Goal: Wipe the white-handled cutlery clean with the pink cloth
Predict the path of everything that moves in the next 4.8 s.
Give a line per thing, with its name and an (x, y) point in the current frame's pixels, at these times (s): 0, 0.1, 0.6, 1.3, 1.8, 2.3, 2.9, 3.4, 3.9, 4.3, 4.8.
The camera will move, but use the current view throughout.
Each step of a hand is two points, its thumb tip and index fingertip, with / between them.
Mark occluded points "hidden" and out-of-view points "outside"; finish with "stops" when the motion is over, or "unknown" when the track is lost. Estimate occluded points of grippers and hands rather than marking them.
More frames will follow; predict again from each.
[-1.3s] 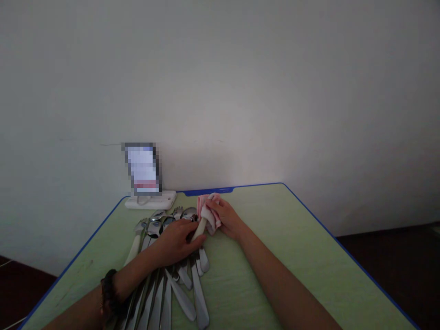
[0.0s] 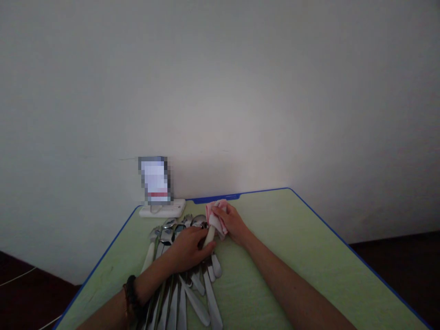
white-handled fork: (210, 233) (209, 231) (210, 231) (211, 231) (210, 229) (210, 231) (209, 228) (210, 216) stops
pink and white cloth: (217, 216) (214, 213) (213, 212) (214, 212) (215, 212) (212, 214) (213, 213) (221, 207) (218, 206) (221, 209) (213, 212)
left hand: (213, 242)/(206, 247) (213, 240)/(205, 247) (213, 239)/(205, 246) (214, 238)/(207, 246) (214, 237)/(206, 244) (214, 237)/(207, 245) (213, 235)/(208, 241) (208, 226)/(208, 215) (209, 227)/(210, 223) (208, 225)/(208, 224) (208, 225)/(207, 230)
right hand: (212, 207)/(214, 210) (211, 205)/(213, 209) (209, 203)/(212, 209) (211, 203)/(214, 209) (213, 202)/(214, 209) (210, 204)/(212, 210) (212, 201)/(212, 208) (229, 190)/(218, 201) (218, 196)/(217, 204) (232, 189)/(215, 201) (215, 199)/(212, 206)

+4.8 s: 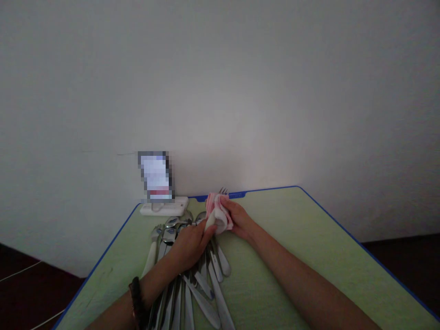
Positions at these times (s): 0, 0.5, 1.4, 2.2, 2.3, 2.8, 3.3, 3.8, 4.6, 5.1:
white-handled fork: (213, 215) (217, 216) (217, 225) (235, 226) (236, 226) (234, 223) (233, 220) (234, 214) (241, 208) (240, 209)
pink and white cloth: (219, 212) (222, 210) (218, 224) (253, 236) (253, 232) (244, 231) (249, 225) (245, 217) (263, 207) (249, 215)
left hand: (214, 225)/(212, 230) (214, 229)/(211, 237) (203, 218)/(202, 224) (207, 215)/(197, 231) (211, 221)/(197, 236) (215, 221)/(209, 237) (204, 226)/(198, 237) (216, 196)/(198, 219) (225, 197)/(221, 215) (230, 203)/(216, 217)
right hand: (220, 197)/(217, 205) (223, 196)/(220, 202) (209, 210)/(210, 220) (235, 236)/(240, 239) (240, 239)/(244, 237) (233, 238)/(245, 244) (237, 238)/(243, 234) (238, 235)/(240, 223) (248, 198)/(253, 203) (239, 224)/(238, 217)

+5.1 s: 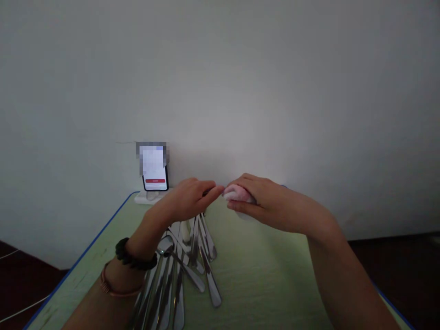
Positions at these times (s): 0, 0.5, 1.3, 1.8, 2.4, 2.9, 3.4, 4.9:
pink and white cloth: (239, 197) (244, 202) (248, 212) (244, 208) (241, 200) (236, 211) (234, 199) (249, 205)
left hand: (223, 189)/(210, 201) (225, 188)/(212, 202) (231, 193)/(214, 205) (230, 193)/(213, 203) (217, 184)/(199, 197) (224, 193)/(207, 206) (220, 186)/(205, 196) (210, 186)/(195, 197)
right hand: (230, 202)/(229, 200) (232, 201)/(234, 184) (229, 202)/(232, 208) (227, 200)/(230, 207) (224, 201)/(237, 201) (218, 204)/(227, 209) (223, 198)/(228, 198) (234, 197)/(244, 209)

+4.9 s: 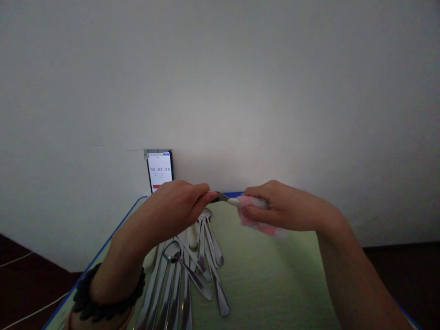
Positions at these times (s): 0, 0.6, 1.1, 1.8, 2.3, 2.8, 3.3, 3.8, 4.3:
white-handled fork: (236, 202) (238, 199) (246, 201) (235, 215) (236, 217) (233, 215) (232, 214) (236, 211) (237, 217)
pink and white cloth: (257, 215) (245, 213) (253, 215) (249, 231) (250, 233) (247, 228) (260, 224) (261, 219) (251, 228)
left hand: (217, 195)/(202, 206) (229, 197)/(214, 210) (224, 205)/(225, 192) (228, 227)/(223, 213) (236, 229)/(218, 229) (225, 210)/(208, 224) (217, 207)/(201, 219) (225, 229)/(214, 223) (226, 222)/(208, 232)
right hand: (242, 207)/(252, 218) (233, 206)/(240, 213) (239, 203)/(250, 216) (232, 228)/(243, 231) (230, 234)/(238, 233) (231, 226)/(239, 226) (245, 227)/(244, 222) (241, 216)/(248, 219) (232, 226)/(239, 224)

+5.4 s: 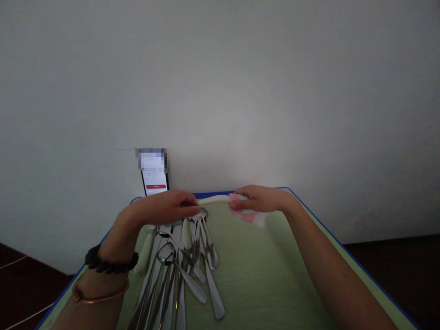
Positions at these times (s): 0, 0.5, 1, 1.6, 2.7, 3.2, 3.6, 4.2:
white-handled fork: (212, 199) (229, 200) (272, 194) (290, 203) (296, 203) stops
pink and white cloth: (247, 210) (239, 228) (239, 228) (239, 228) (220, 217) (220, 219) (221, 218) (222, 211)
left hand: (203, 210)/(193, 218) (221, 204)/(216, 206) (228, 206)/(225, 209) (243, 230)/(238, 233) (196, 228)/(202, 226) (197, 233)/(209, 227) (198, 234)/(209, 239) (199, 235)/(205, 238)
right hand: (232, 206)/(237, 208) (227, 201)/(229, 214) (269, 195)/(278, 202) (286, 204)/(289, 203) (222, 221)/(223, 214) (222, 224)/(217, 211) (222, 223)/(218, 211) (223, 210)/(223, 201)

